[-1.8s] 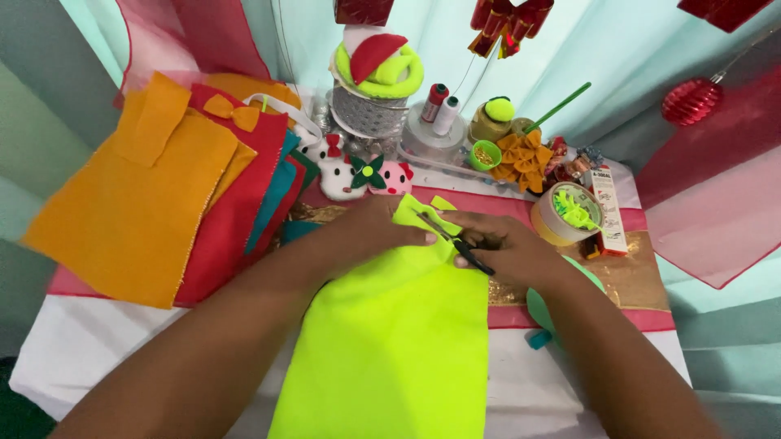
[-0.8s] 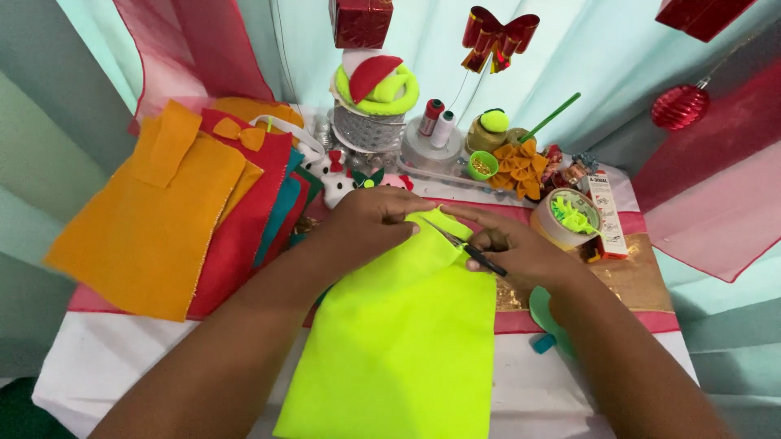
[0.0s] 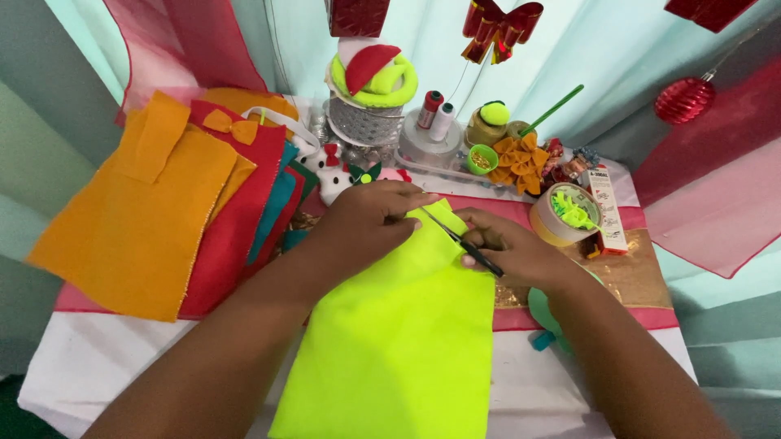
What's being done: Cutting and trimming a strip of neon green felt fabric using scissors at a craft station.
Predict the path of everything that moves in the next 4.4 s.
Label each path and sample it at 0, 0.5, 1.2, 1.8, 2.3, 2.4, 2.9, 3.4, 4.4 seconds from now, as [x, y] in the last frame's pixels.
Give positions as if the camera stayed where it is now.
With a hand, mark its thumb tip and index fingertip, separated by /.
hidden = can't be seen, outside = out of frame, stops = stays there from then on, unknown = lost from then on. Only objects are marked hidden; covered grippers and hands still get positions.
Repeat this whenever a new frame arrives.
black-handled scissors: [466, 246] [462, 247] [463, 249] [511, 225] [519, 212] [513, 219] [508, 219] [474, 241] [449, 264]
narrow neon green felt strip: [444, 215] [445, 217] [442, 219] [423, 205] [408, 197] [424, 217] [425, 208] [411, 218] [410, 209]
left hand: [413, 216]/[420, 219] [416, 219]/[424, 217] [409, 222]/[429, 194] [413, 199]/[414, 166] [390, 176]/[391, 153] [414, 205]/[414, 176] [382, 172]/[382, 149] [359, 156]/[363, 145] [404, 190]/[395, 137]
right hand: [463, 257]/[440, 216] [463, 258]/[445, 220] [465, 271]/[446, 211] [463, 251]/[500, 193] [471, 241]/[491, 187] [465, 246]/[494, 179] [469, 255]/[483, 202] [455, 271]/[455, 220] [433, 291]/[429, 246]

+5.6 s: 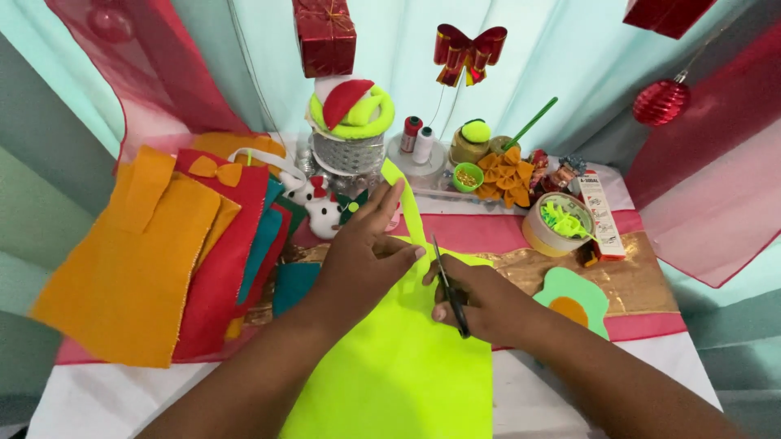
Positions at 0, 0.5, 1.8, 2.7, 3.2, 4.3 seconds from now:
narrow neon green felt strip: [411, 213] [419, 222] [402, 225] [411, 227] [420, 226] [423, 228]
left hand: [423, 249]/[404, 182] [429, 255]/[409, 192] [395, 225]/[392, 185] [411, 238]/[412, 193] [420, 248]/[417, 200] [424, 251]/[423, 201]
right hand: [428, 310]/[428, 279] [423, 312]/[429, 294] [430, 299]/[431, 283] [422, 300]/[425, 264] [423, 304]/[423, 280] [421, 302]/[426, 288]

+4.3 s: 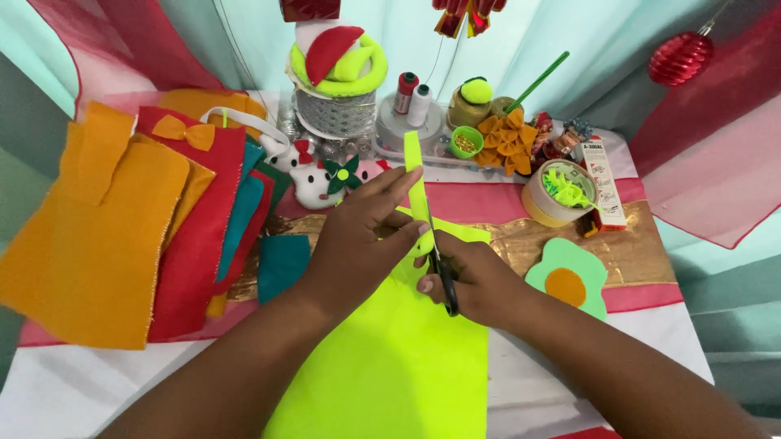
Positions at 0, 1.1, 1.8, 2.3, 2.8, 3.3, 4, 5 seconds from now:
narrow neon green felt strip: [419, 199] [415, 199] [422, 203] [421, 204] [420, 203] [423, 204] [422, 203] [421, 219]

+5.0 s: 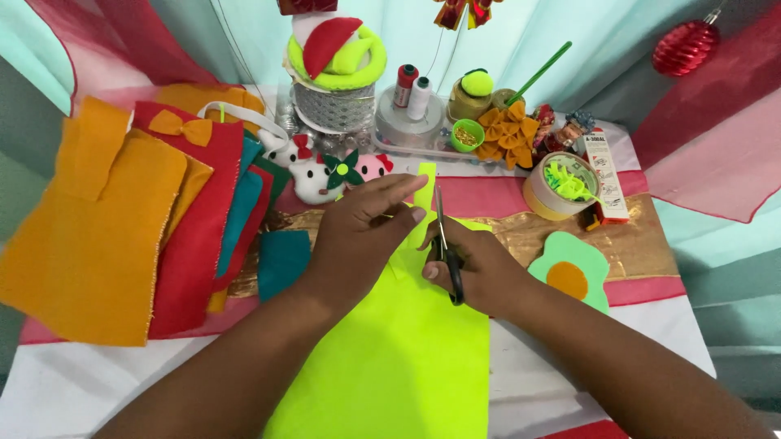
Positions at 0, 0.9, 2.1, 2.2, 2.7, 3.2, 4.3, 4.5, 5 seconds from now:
narrow neon green felt strip: [422, 213] [431, 227] [428, 230] [428, 230] [428, 230] [429, 228] stops
left hand: [414, 209]/[420, 178] [427, 220]/[429, 186] [419, 215]/[425, 183] [422, 217]/[427, 184] [420, 217]/[426, 183] [422, 218]/[427, 180] [427, 223]/[431, 185] stops
right hand: [423, 264]/[426, 246] [419, 260]/[426, 243] [421, 267]/[418, 232] [421, 267]/[420, 236] [418, 263]/[424, 251] stops

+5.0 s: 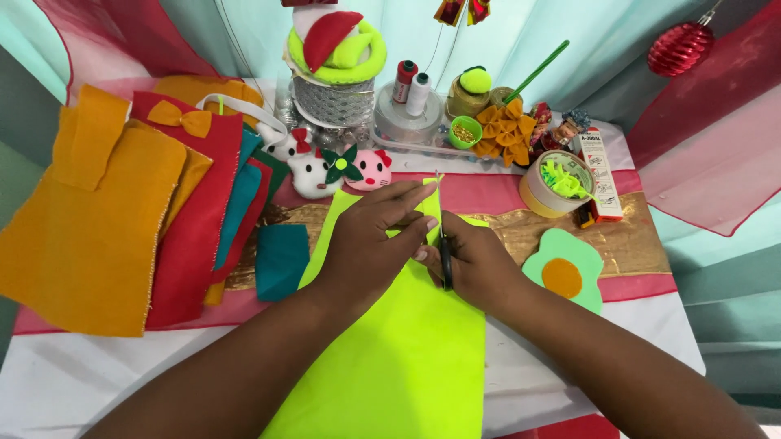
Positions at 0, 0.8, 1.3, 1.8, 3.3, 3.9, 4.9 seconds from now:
black-handled scissors: [444, 238] [508, 196] [532, 187] [499, 213] [440, 261] stops
narrow neon green felt strip: [432, 219] [442, 226] [433, 211] [416, 203] [409, 185] stops
left hand: [425, 219]/[430, 181] [429, 240]/[441, 185] [417, 216]/[431, 170] [383, 181]/[385, 142] [412, 209]/[408, 149] [417, 210]/[410, 150] [419, 214]/[416, 154]
right hand: [411, 248]/[425, 250] [459, 209]/[477, 182] [482, 199]/[506, 174] [458, 241]/[466, 214] [412, 275]/[422, 256] [413, 273]/[426, 261] [415, 273]/[428, 260]

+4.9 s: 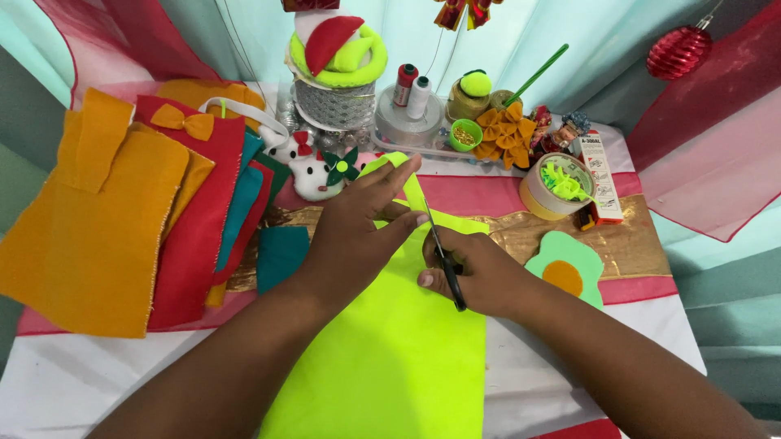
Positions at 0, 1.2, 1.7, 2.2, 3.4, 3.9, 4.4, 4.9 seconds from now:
black-handled scissors: [443, 259] [441, 254] [447, 256] [446, 252] [461, 239] [465, 236] [443, 263] [440, 262]
narrow neon green felt strip: [412, 187] [413, 187] [418, 192] [419, 193] [402, 210] [408, 192] [416, 192] [414, 191]
left hand: [420, 217]/[417, 157] [421, 220]/[419, 158] [425, 223]/[425, 165] [424, 224]/[425, 166] [382, 184]/[394, 160] [409, 212]/[407, 147] [419, 220]/[416, 155] [415, 220]/[413, 154]
right hand: [416, 275]/[429, 263] [416, 267]/[431, 260] [421, 271]/[430, 264] [418, 270]/[432, 264] [422, 264]/[430, 234] [423, 265]/[431, 237] [419, 282]/[426, 269] [412, 283]/[429, 278]

